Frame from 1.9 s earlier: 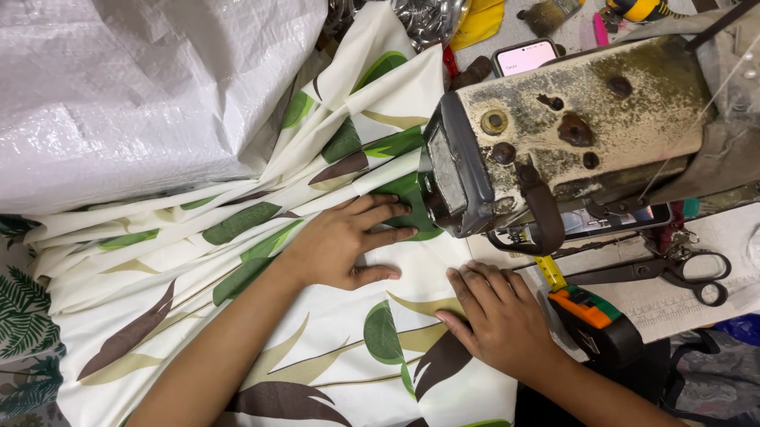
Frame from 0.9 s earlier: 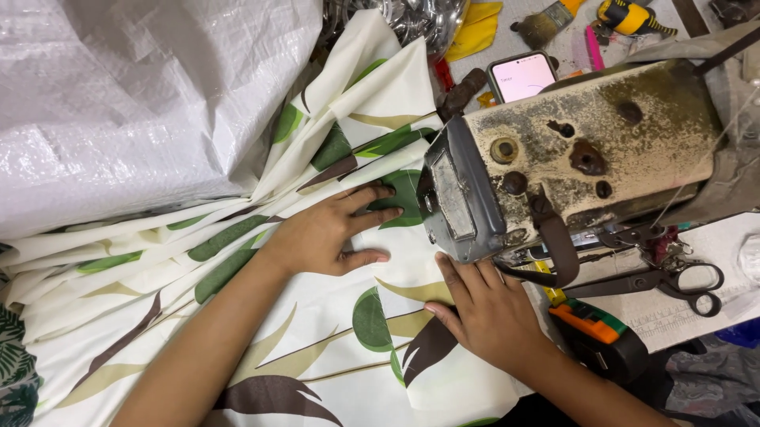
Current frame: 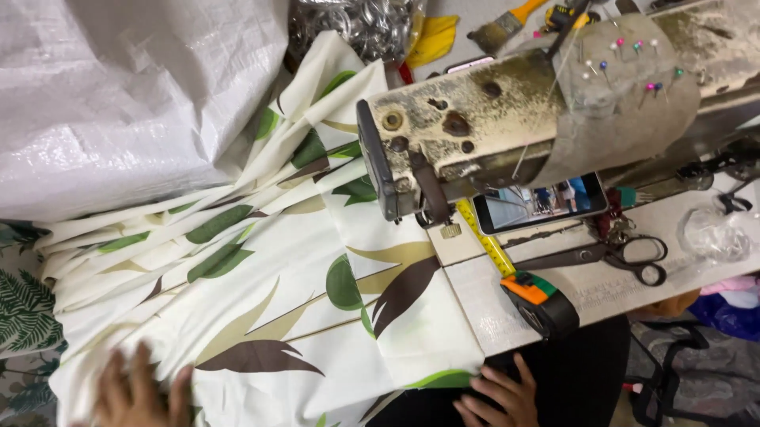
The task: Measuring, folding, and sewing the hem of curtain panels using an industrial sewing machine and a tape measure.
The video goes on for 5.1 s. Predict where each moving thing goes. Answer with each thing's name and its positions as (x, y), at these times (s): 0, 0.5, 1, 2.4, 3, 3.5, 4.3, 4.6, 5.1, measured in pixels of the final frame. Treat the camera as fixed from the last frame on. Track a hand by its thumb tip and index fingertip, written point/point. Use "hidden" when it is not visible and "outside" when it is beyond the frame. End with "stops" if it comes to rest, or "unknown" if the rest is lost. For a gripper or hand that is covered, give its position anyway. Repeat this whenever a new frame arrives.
white leaf-print curtain panel: (267, 255) (259, 272) (269, 296) (250, 296) (252, 293) (252, 293) (252, 297) (252, 298) (253, 306)
orange, green and black tape measure: (538, 302) (538, 302) (538, 302) (544, 329) (544, 333) (544, 334) (545, 335) (545, 335) (582, 323)
left hand: (195, 363)/(151, 338) (179, 310)/(119, 280) (433, 391)/(431, 363) (462, 405)/(470, 384) (460, 403)/(466, 390) (460, 403)/(468, 388) (460, 404)/(468, 389) (462, 405)/(470, 390) (482, 424)/(481, 395)
right hand: (449, 404)/(467, 391) (436, 426)/(433, 406) outside/(463, 407) (546, 361)/(535, 316) (543, 365)/(535, 319) (544, 366)/(534, 319) (546, 366)/(535, 320) (547, 363)/(536, 320) (582, 355)/(586, 304)

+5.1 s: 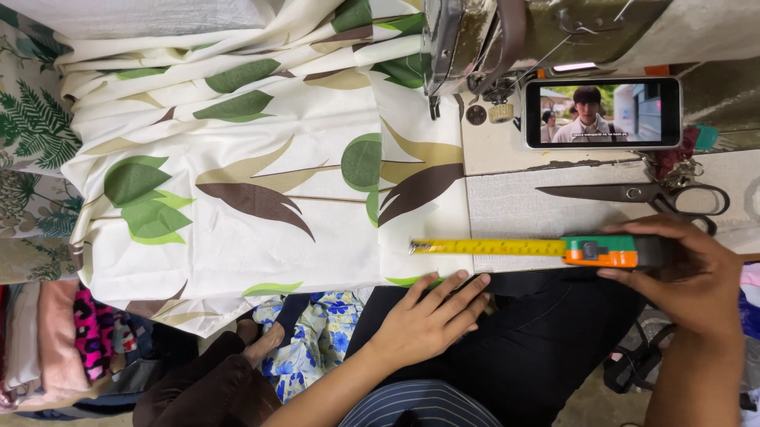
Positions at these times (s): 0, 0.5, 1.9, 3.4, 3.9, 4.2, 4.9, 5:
white leaf-print curtain panel: (273, 164) (280, 159) (281, 158) (283, 157) (284, 155) (286, 154) (294, 148) (293, 145)
orange, green and black tape measure: (612, 250) (606, 251) (644, 249) (545, 210) stops
left hand: (479, 321)/(484, 296) (424, 244)/(432, 215) (427, 278)/(452, 268) (410, 268)/(449, 266) (414, 246)/(414, 188) (413, 239)/(414, 183) (414, 219)/(413, 160) (414, 216)/(413, 158)
right hand: (601, 279)/(625, 227) (595, 267)/(639, 229) (648, 279)/(655, 218) (464, 286)/(460, 274) (452, 283)/(458, 271) (451, 275)/(458, 263) (449, 259)/(461, 243) (449, 255)/(461, 240)

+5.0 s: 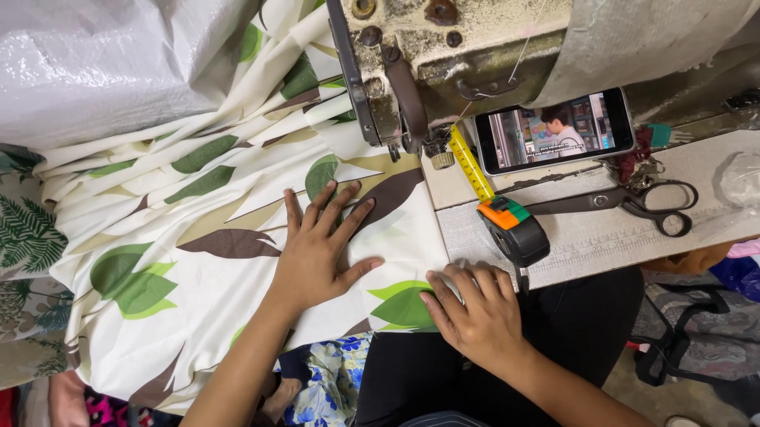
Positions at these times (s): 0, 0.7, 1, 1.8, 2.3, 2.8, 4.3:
white leaf-print curtain panel: (252, 216) (256, 205) (256, 199) (258, 192) (257, 188) (257, 183) (258, 174)
left hand: (382, 260)/(372, 204) (377, 238)/(368, 181) (375, 229)/(366, 171) (365, 202)/(357, 144) (358, 186)/(348, 129) (353, 168)/(344, 109) (175, 214)/(150, 219)
right hand: (422, 294)/(432, 276) (416, 273)/(428, 252) (405, 272)/(427, 242) (394, 258)/(416, 211) (387, 243)/(412, 194) (383, 229)/(407, 177) (430, 288)/(414, 278)

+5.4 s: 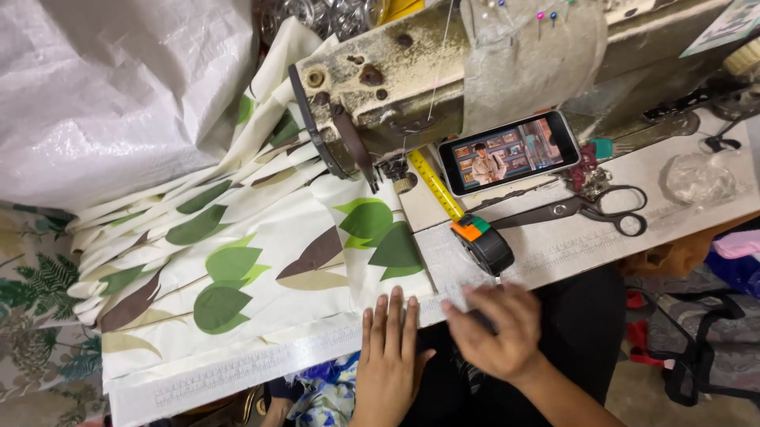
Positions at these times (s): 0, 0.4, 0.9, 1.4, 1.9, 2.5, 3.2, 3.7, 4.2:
white leaf-print curtain panel: (255, 231) (254, 233) (243, 242) (243, 242) (243, 242) (243, 242) (243, 242) (244, 249) (247, 247)
orange, green and black tape measure: (482, 242) (482, 245) (585, 301) (536, 271) (523, 269) (516, 264) (515, 265) (577, 266) (562, 272)
left hand: (439, 351)/(413, 301) (444, 344)/(412, 293) (446, 340)/(412, 298) (433, 334)/(418, 306) (425, 334)/(421, 312) (423, 335)/(422, 312) (427, 334)/(422, 313) (413, 339)/(404, 307) (389, 311)/(395, 303)
right hand: (444, 310)/(448, 302) (474, 264)/(499, 230) (583, 323)/(628, 291) (539, 296)/(551, 247) (528, 291)/(522, 242) (524, 283)/(515, 235) (524, 284)/(515, 235) (593, 285)/(602, 235) (570, 291)/(595, 249)

